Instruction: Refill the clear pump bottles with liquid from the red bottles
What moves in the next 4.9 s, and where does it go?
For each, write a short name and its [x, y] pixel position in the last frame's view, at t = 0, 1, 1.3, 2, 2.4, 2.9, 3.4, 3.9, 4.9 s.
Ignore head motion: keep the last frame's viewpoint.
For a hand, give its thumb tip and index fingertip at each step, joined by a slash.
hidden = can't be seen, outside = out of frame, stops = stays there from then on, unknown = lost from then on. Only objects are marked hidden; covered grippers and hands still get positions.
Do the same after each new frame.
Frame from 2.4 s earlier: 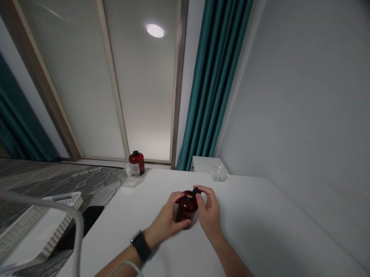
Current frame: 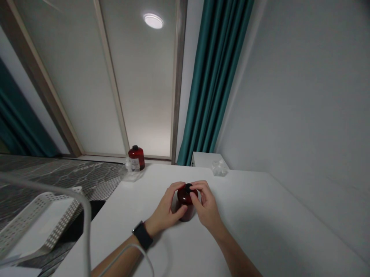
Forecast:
red bottle with white label: [186, 202] [187, 203] [187, 203] [185, 204] [186, 203] [186, 202] [186, 201] [187, 200] [183, 191]
black bottle cap: [188, 188] [189, 187] [189, 187] [189, 187] [189, 186] [188, 187] [190, 185] [190, 185] [187, 178]
left hand: [187, 205]/[185, 185] [185, 205]/[187, 185] [186, 204]/[185, 184] [193, 192]/[189, 185] [190, 190]/[193, 185] [191, 191]/[190, 188] [193, 189]/[187, 185] [193, 188]/[188, 186] [171, 205]/[179, 193]
right hand: [193, 193]/[190, 190] [193, 193]/[193, 179] [193, 193]/[193, 179] [185, 205]/[194, 177] [184, 203]/[195, 177] [183, 205]/[194, 177] [185, 202]/[196, 177] [184, 201]/[196, 176] [185, 193]/[189, 178]

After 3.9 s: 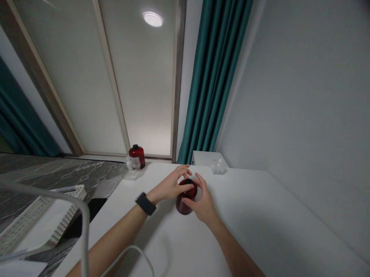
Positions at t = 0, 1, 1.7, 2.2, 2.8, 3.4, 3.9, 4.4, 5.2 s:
red bottle with white label: [186, 198] [183, 189] [184, 182] [183, 175] [180, 163] stops
black bottle cap: [189, 182] [186, 177] [187, 170] [186, 163] [182, 151] stops
left hand: [192, 185]/[187, 184] [171, 203]/[179, 190] [172, 209]/[184, 196] [172, 211]/[186, 199] [170, 211]/[184, 200] [169, 211]/[184, 200] [169, 208]/[182, 198] [153, 179]/[158, 178] [133, 173]/[119, 163]
right hand: [183, 199]/[195, 174] [185, 191]/[188, 176] [185, 171]/[185, 171] [186, 165]/[183, 163] [181, 154]/[181, 151] [181, 153]/[188, 144] [186, 155]/[195, 146] [180, 161]/[179, 156] [139, 158]/[143, 149]

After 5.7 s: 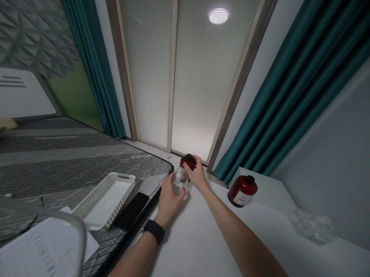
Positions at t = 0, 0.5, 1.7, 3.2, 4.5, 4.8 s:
red bottle with white label: [188, 166] [198, 174] outside outside outside outside
black bottle cap: [189, 157] [202, 160] outside outside stops
clear square pump bottle: [180, 183] [179, 187] [226, 239] [241, 255] stops
white pump head with tube: [180, 176] [176, 175] [228, 226] [245, 241] stops
left hand: [182, 188]/[175, 173] [181, 188]/[173, 172] [225, 250]/[223, 218] outside outside outside
right hand: [185, 164]/[190, 156] [197, 167]/[203, 157] outside/[299, 257] outside/[286, 246] outside/[290, 249] outside/[285, 252]

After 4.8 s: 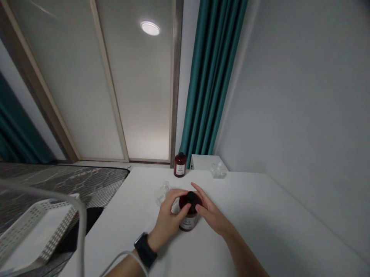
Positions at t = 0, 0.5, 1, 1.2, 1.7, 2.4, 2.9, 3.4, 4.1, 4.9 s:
black bottle cap: [191, 197] [191, 196] [190, 196] [191, 195] [191, 195] [192, 195] [201, 188] [209, 193] [205, 194] [205, 194]
left hand: [187, 203]/[188, 195] [187, 203]/[189, 200] [186, 203]/[188, 200] [186, 203]/[188, 199] [186, 202]/[188, 198] [186, 203]/[188, 198] [185, 203]/[187, 199] [185, 202]/[187, 198] [185, 202]/[188, 200] [154, 183]/[153, 176]
right hand: [196, 206]/[192, 185] [198, 183]/[193, 179] [197, 195]/[192, 191] [199, 195]/[192, 191] [199, 195]/[194, 190] [192, 198]/[192, 190] [201, 191]/[203, 187] [209, 197]/[204, 189] [207, 195]/[203, 185] [190, 200]/[190, 186]

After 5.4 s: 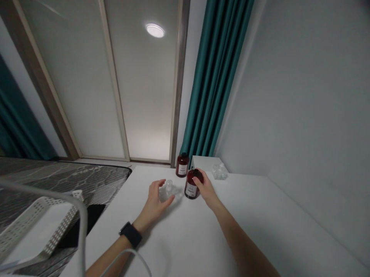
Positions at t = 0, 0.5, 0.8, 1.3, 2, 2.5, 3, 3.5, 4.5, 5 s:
clear square pump bottle: [168, 194] [168, 194] [169, 194] [180, 205] stops
white pump head with tube: [169, 185] [169, 186] [170, 185] [184, 201] [186, 202] [183, 199] [186, 202] [182, 196] [184, 202] [184, 200]
left hand: [171, 194]/[166, 182] [173, 198]/[169, 184] [172, 200]/[167, 187] [182, 208]/[181, 192] [183, 211]/[182, 193] [182, 213]/[180, 193] [184, 215]/[182, 194] stops
right hand: [194, 177]/[195, 169] [195, 175]/[197, 168] [201, 185]/[199, 178] [180, 207]/[185, 195] [184, 205]/[184, 201] [185, 204]/[187, 190] [184, 209]/[188, 188] [189, 206]/[194, 184] [187, 210]/[191, 188] [184, 210]/[192, 187]

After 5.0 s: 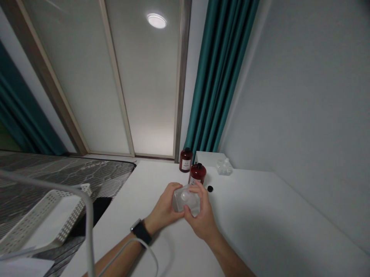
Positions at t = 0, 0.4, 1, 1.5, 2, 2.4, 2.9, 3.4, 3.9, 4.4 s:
white pump head with tube: [186, 195] [191, 192] [206, 188] [205, 187] [209, 187] [208, 184] [222, 184] [217, 184] [218, 186] [219, 187]
right hand: [186, 205]/[195, 182] [190, 199]/[197, 181] [204, 190]/[213, 176] [205, 188]/[212, 175] [205, 188]/[214, 175] [208, 185]/[217, 171] [218, 184]/[220, 173] [213, 188]/[211, 177] [220, 186]/[217, 180] [215, 189]/[214, 180]

